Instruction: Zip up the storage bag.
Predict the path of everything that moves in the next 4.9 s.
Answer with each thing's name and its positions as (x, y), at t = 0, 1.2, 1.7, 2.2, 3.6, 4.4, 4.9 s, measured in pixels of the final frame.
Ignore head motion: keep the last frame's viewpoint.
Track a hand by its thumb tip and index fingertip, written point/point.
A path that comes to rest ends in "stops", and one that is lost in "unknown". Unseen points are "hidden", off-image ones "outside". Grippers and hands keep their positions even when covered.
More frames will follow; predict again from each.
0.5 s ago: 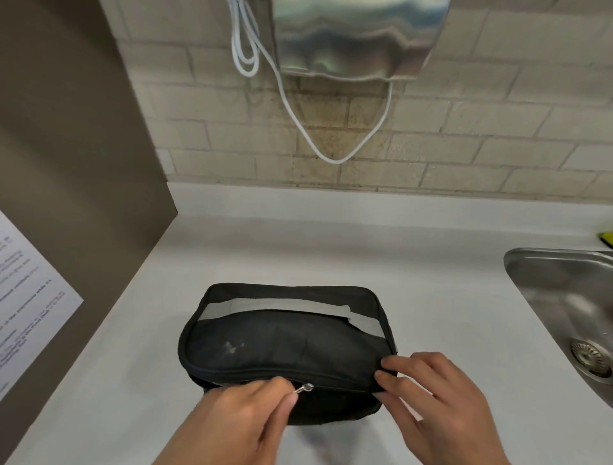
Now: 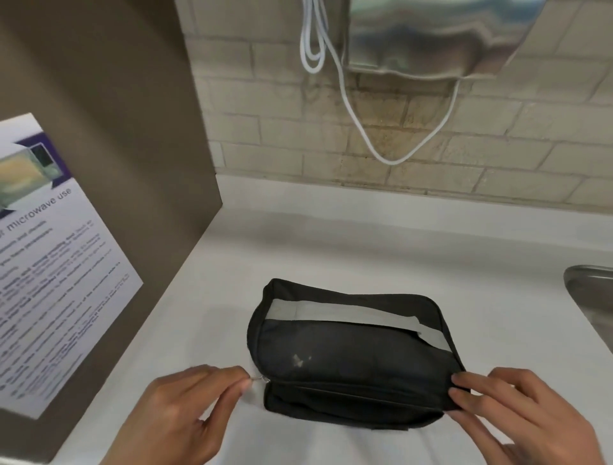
black storage bag with gray strap: (352, 355) (351, 353) (351, 354) (354, 364) (360, 346) stops
left hand: (245, 393)/(245, 391) (246, 350)/(250, 355) (244, 348)/(250, 354) (253, 374)/(247, 386) (264, 344)/(266, 351) (263, 329)/(264, 335) (267, 320)/(270, 320)
right hand: (452, 398)/(453, 398) (273, 374)/(279, 392) (270, 380)/(278, 396) (281, 439)/(286, 462) (295, 398)/(315, 309) (291, 365)/(296, 352) (284, 361)/(291, 366)

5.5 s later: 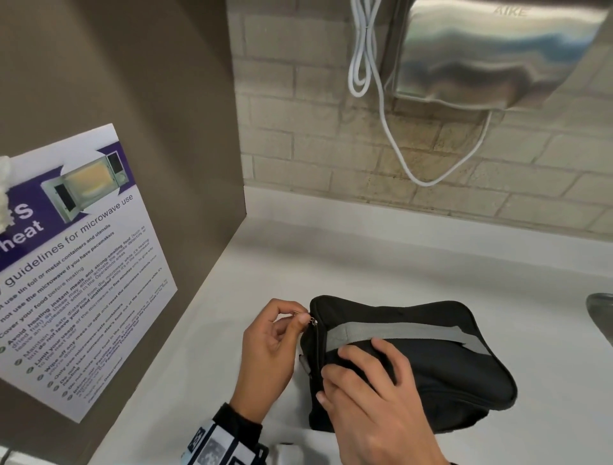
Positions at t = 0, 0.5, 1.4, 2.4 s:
black storage bag with gray strap: (406, 364) (404, 364) (400, 358) (296, 250)
left hand: (304, 315)/(307, 317) (317, 387)/(294, 342) (321, 386)/(336, 368) (251, 219)/(254, 228)
right hand: (321, 384)/(326, 389) (321, 392)/(322, 381) (449, 425)/(461, 364) (340, 253)/(339, 239)

